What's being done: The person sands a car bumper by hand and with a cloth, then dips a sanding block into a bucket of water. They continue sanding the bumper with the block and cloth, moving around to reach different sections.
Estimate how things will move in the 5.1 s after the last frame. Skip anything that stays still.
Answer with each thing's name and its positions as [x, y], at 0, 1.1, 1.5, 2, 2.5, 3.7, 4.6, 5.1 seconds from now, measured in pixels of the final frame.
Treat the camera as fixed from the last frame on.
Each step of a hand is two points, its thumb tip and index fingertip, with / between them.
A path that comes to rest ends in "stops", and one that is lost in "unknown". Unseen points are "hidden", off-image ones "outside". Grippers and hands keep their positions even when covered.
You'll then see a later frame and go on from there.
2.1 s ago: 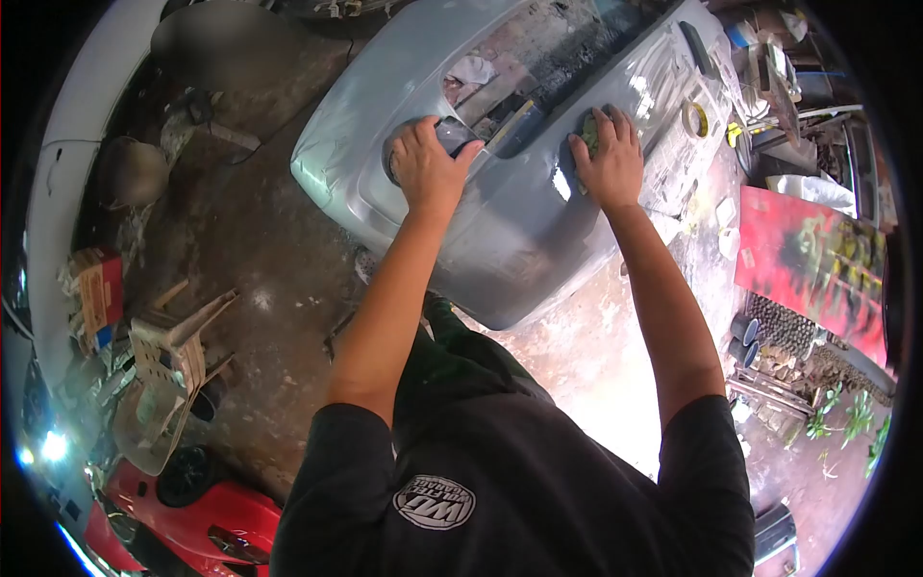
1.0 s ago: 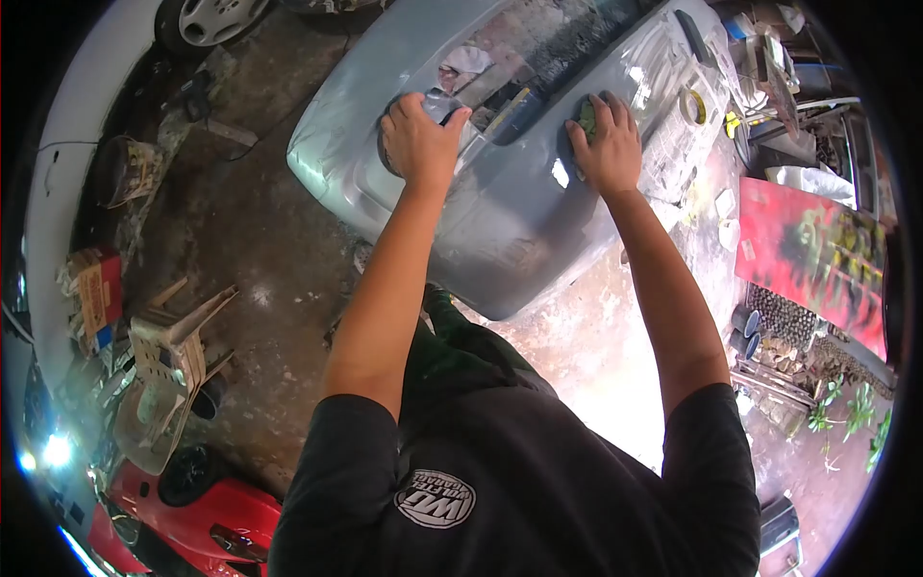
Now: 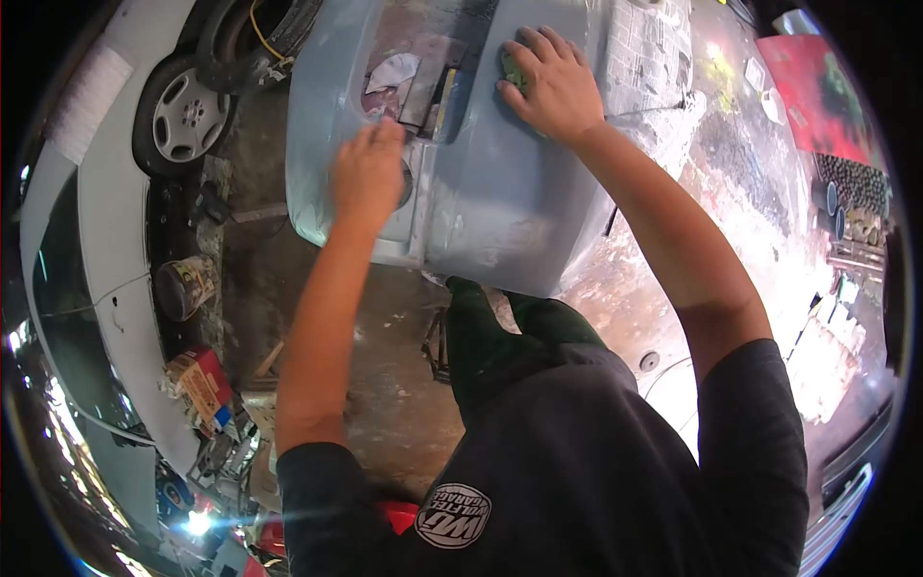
green cloth: [513, 71] [513, 70] [513, 70] [514, 71] [519, 85] hidden [162, 322] [172, 310]
small sanding block wrapped in dark sandpaper: [392, 131] [414, 132] [422, 132] [446, 265] [447, 249] hidden hidden [205, 363]
left hand: [394, 151]/[396, 125] [424, 152]/[428, 138] [424, 161]/[421, 134] [456, 272]/[437, 251] [460, 261]/[434, 242] [345, 377]/[349, 374] [329, 418]/[333, 412] [205, 367]/[205, 362]

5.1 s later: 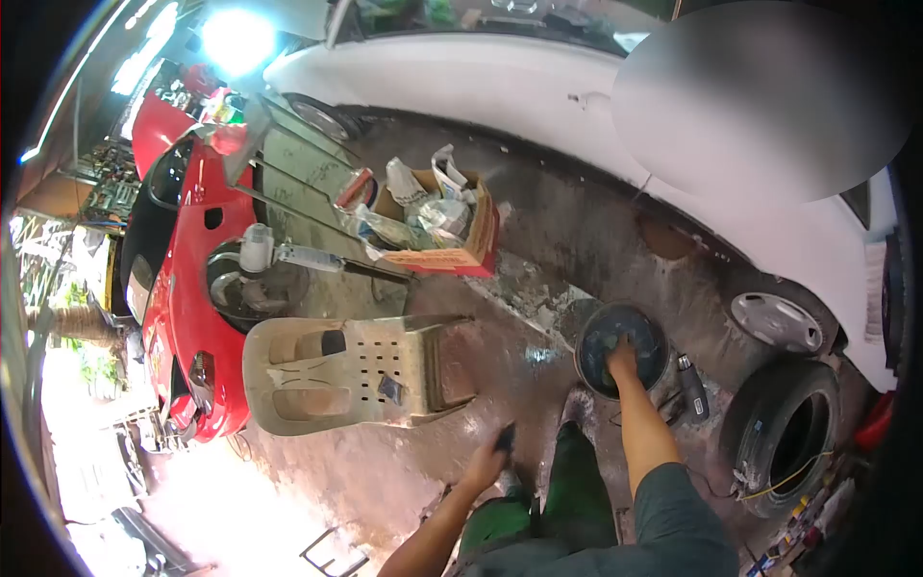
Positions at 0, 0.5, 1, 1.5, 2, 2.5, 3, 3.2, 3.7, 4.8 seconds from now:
green cloth: [612, 469] [613, 414] [610, 369] [608, 423] [555, 552] outside outside outside outside outside
small sanding block wrapped in dark sandpaper: [505, 440] [616, 349] [605, 346] [599, 461] outside outside outside outside [484, 546] [665, 551]
left hand: [501, 451]/[505, 425] [607, 346]/[604, 336] [600, 349]/[600, 342] [606, 435]/[632, 417] [593, 553]/[581, 568] outside outside outside outside outside
right hand: [609, 347]/[618, 337] [620, 352]/[625, 347] [619, 360]/[627, 353] [626, 397]/[605, 395] outside outside outside outside [480, 554]/[474, 551] [659, 557]/[651, 554]

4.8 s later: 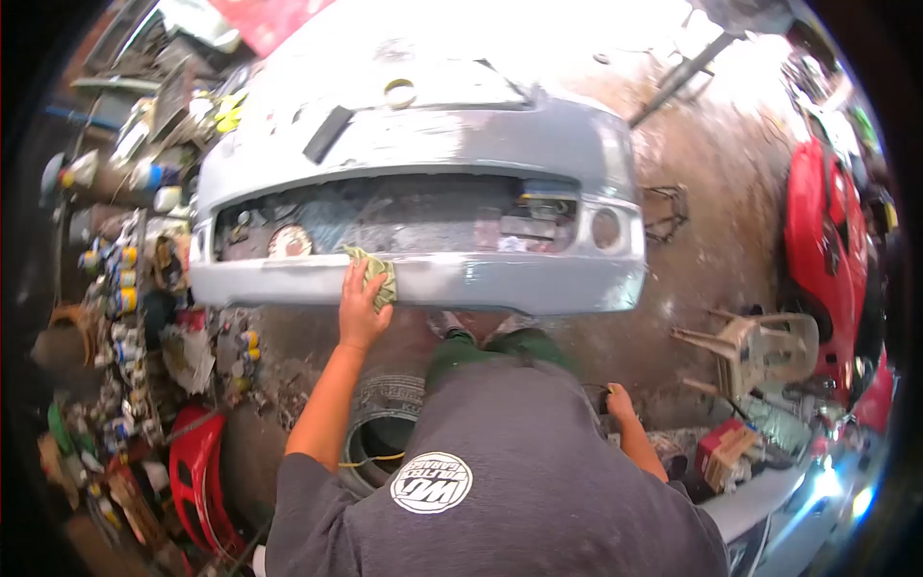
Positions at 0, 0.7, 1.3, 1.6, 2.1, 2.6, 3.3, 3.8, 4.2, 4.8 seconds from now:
green cloth: [375, 277] [628, 274] [540, 127] stops
small sanding block wrapped in dark sandpaper: [604, 400] [602, 427] [613, 387] hidden hidden hidden hidden hidden [592, 265] [606, 274]
left hand: [384, 303]/[384, 275] [636, 271]/[641, 261] [543, 155]/[546, 106] [488, 237]/[479, 225] [447, 251]/[425, 253] [443, 247]/[424, 248] [428, 241]/[413, 241] [434, 246]/[418, 251] [432, 244]/[417, 248] [436, 251]/[421, 246]
right hand: [610, 396]/[607, 385] [607, 427]/[611, 414] [615, 390]/[621, 375] [599, 285]/[620, 274] [584, 249]/[609, 256] [562, 251]/[590, 259] [580, 254]/[604, 250] [620, 244]/[639, 246] [580, 262]/[609, 262] [600, 264]/[623, 277]

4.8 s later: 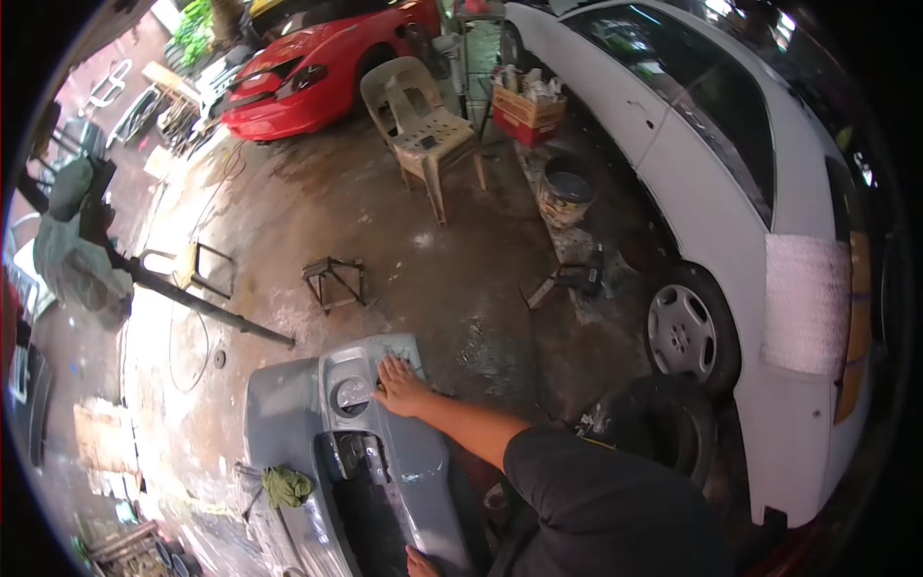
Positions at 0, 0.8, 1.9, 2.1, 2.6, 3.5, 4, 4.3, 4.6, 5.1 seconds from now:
small sanding block wrapped in dark sandpaper: [384, 385] [426, 505] [382, 390] [376, 372] [381, 374] [388, 378] [409, 407] [420, 424] [436, 444] [435, 430]
right hand: [375, 397]/[381, 365] [427, 521]/[409, 491] [419, 471]/[401, 443] [370, 386]/[372, 357] [367, 385]/[366, 357] [383, 394]/[382, 364] [400, 409]/[400, 378] [407, 405]/[404, 377] [421, 453]/[432, 420] [420, 438]/[437, 412]

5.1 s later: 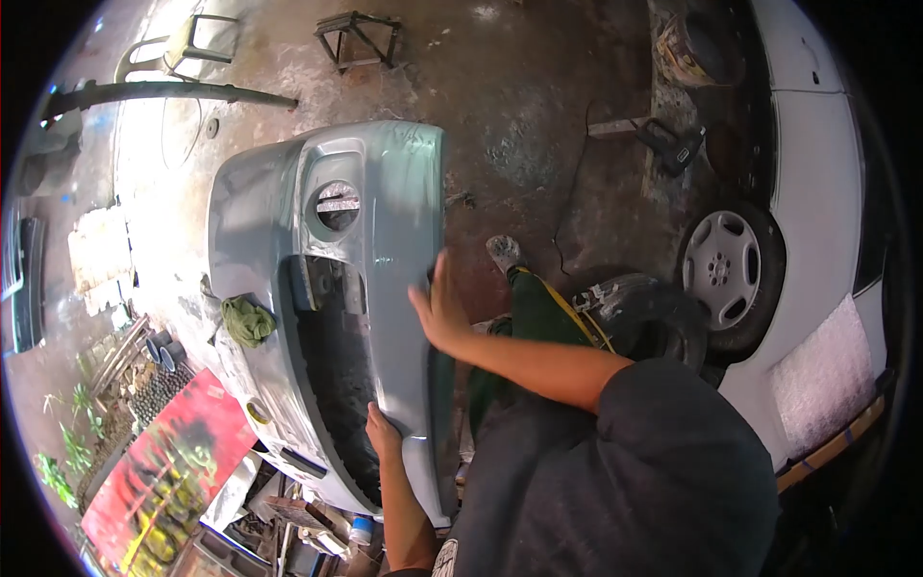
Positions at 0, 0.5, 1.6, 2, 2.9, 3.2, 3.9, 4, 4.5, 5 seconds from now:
small sanding block wrapped in dark sandpaper: [433, 280] [432, 232] [437, 322] hidden hidden hidden hidden [416, 312] [418, 310] [412, 330]
left hand: [369, 403]/[380, 404] [370, 403]/[381, 397] [367, 401]/[368, 388] stops
right hand: [411, 289]/[442, 253] [412, 234]/[445, 208] [413, 339]/[441, 306] [399, 382]/[427, 348] [410, 440]/[414, 410] [404, 415]/[403, 383] [408, 397]/[403, 362] [401, 339]/[413, 298] [404, 331]/[419, 290] [402, 345]/[412, 308]

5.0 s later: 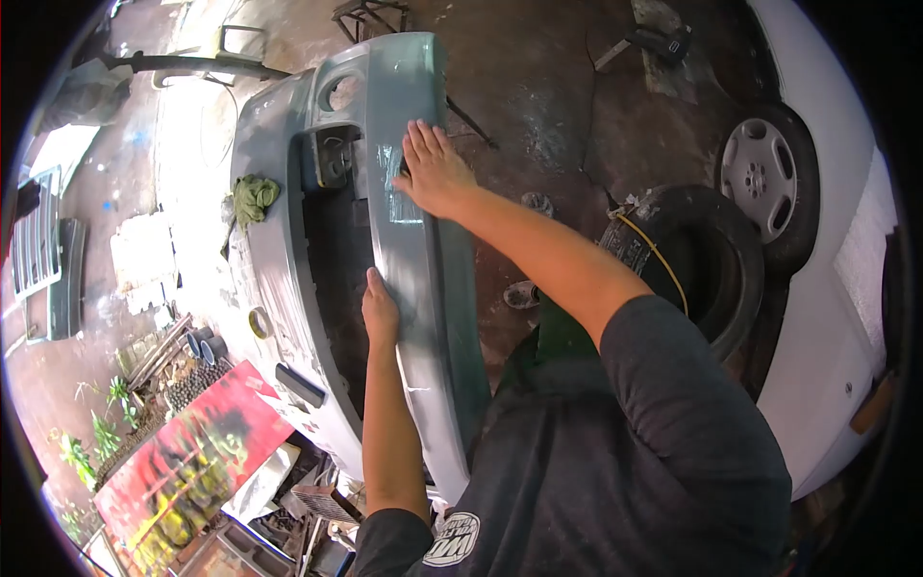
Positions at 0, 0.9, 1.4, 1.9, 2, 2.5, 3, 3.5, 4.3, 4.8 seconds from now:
small sanding block wrapped in dark sandpaper: [407, 164] hidden hidden hidden hidden hidden hidden hidden [355, 206] hidden
left hand: [371, 268]/[380, 280] [377, 295]/[383, 297] [399, 394]/[401, 389] [395, 401]/[399, 395] [396, 398]/[400, 394] [384, 381]/[388, 379] [363, 318]/[381, 327] [366, 320]/[380, 327] stops
right hand: [397, 184]/[405, 139] [402, 231]/[389, 190] [395, 249]/[372, 216] [389, 244]/[369, 222] [387, 296]/[374, 271] [391, 271]/[363, 249] [378, 199]/[366, 195] [354, 204]/[363, 201] [351, 212]/[361, 208] [395, 198]/[364, 211]

